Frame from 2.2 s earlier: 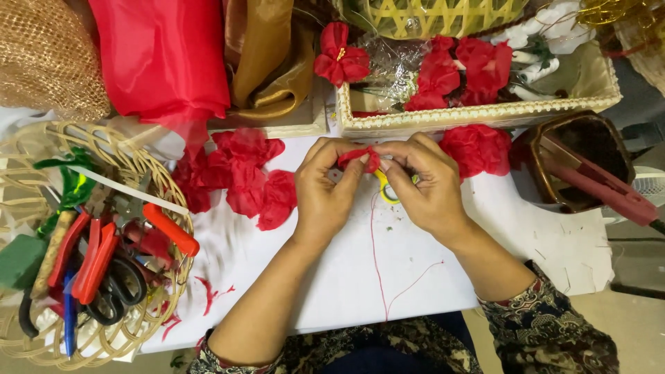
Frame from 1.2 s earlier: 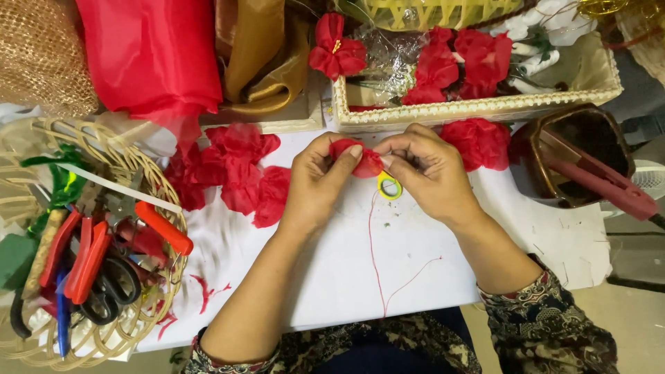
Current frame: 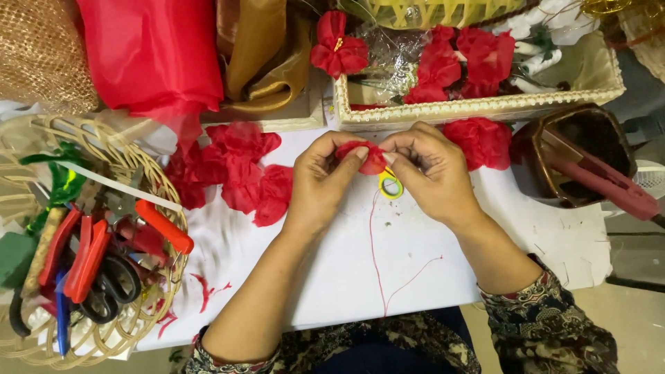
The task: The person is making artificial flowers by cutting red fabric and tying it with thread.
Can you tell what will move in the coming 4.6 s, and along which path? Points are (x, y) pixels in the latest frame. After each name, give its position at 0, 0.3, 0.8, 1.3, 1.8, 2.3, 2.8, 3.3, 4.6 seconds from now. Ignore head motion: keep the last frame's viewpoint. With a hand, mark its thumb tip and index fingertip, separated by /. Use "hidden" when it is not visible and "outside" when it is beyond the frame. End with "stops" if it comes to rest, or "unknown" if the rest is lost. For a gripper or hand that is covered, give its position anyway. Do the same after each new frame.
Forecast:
left hand: (371, 153)/(372, 143) (370, 152)/(369, 143) (372, 152)/(370, 148) (369, 150)/(368, 145) (367, 149)/(365, 143) (361, 147)/(363, 150) (366, 150)/(366, 152) (360, 148)/(360, 145) (361, 149)/(360, 154)

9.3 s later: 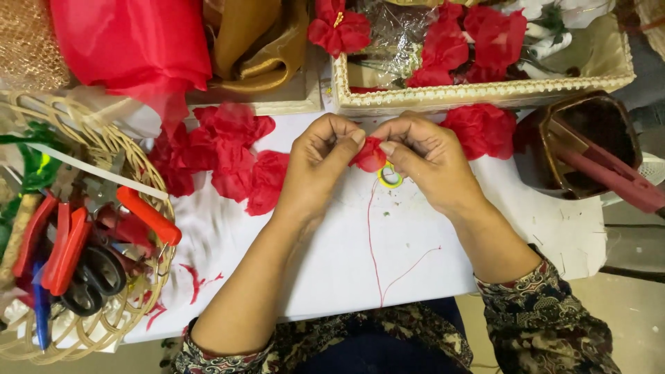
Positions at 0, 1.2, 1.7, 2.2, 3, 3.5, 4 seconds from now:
right hand: (381, 149)/(375, 134) (381, 145)/(375, 129) (378, 144)/(373, 129) (382, 143)/(384, 131) (389, 146)/(389, 124) (388, 144)/(395, 123) (382, 161)/(385, 132)

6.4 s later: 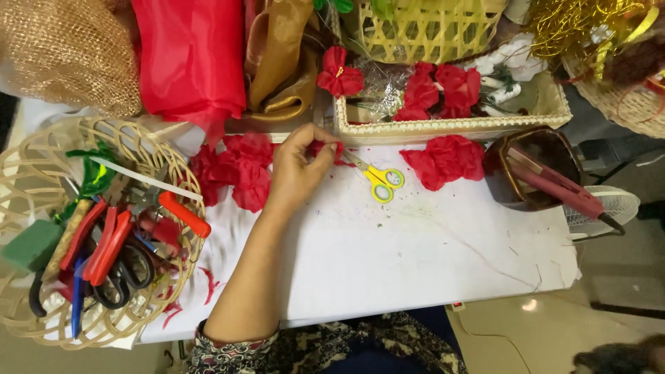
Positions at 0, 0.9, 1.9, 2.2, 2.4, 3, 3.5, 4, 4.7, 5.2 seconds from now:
red fabric petal: (328, 152) (335, 157) (344, 158) (342, 159) (347, 163) (346, 159) (369, 168) (367, 172) (349, 163) (353, 163)
needle with red thread: hidden (397, 243) (402, 237) (403, 238) (402, 237) (402, 231) stops
left hand: (331, 148)/(335, 144) (338, 153)/(342, 147) (342, 152)/(343, 145) (347, 157)/(346, 149) (349, 161)/(351, 155) (362, 157)/(360, 150) (367, 166)/(372, 160) (378, 192)/(374, 164) (361, 164)/(359, 157) (354, 159)/(358, 155)

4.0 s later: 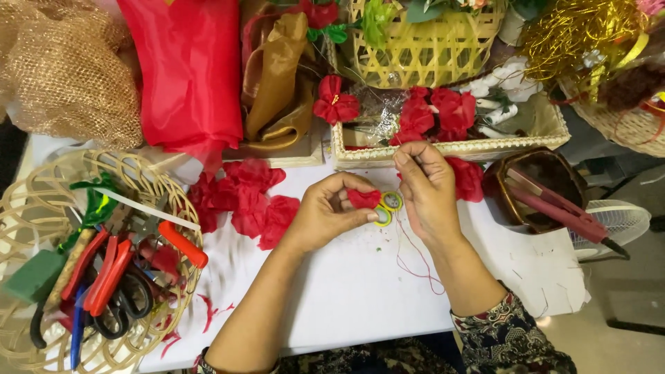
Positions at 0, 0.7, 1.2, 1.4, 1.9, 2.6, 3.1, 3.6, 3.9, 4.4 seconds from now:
red fabric petal: (364, 197) (346, 188) (349, 188) (353, 190) (350, 189) (345, 188) (328, 172) (333, 173) stops
needle with red thread: (403, 255) (404, 256) (401, 254) (401, 254) (400, 255) (401, 260) (335, 202) (360, 239) stops
left hand: (375, 217)/(371, 189) (358, 188)/(356, 181) (351, 185)/(355, 180) (355, 190)/(361, 183) (359, 187)/(362, 180) (360, 188)/(358, 185) (331, 169)/(331, 169) (330, 168)/(330, 166) (335, 170)/(333, 168) (337, 171)/(334, 169)
right hand: (398, 154)/(397, 153) (383, 176)/(383, 176) (391, 169)/(390, 170) (398, 159)/(395, 162) (391, 162)/(391, 164) (383, 174)/(380, 175) (343, 274)/(330, 246) (356, 190)/(356, 186) (352, 189)/(350, 182) (352, 188)/(347, 181)

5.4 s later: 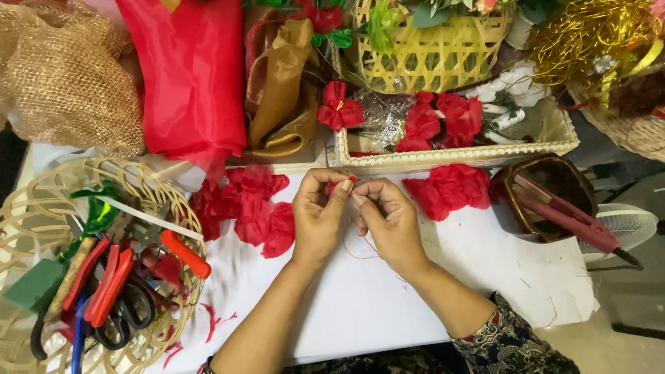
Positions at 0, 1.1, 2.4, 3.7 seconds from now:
red fabric petal: (342, 185) (342, 184) (347, 189) (363, 206)
left hand: (346, 182)/(344, 180) (345, 182)/(344, 180) (351, 185)/(354, 182) (369, 208)/(371, 202)
right hand: (357, 199)/(356, 194) (357, 197)/(357, 192) (364, 194)/(363, 193) (387, 172)/(386, 175)

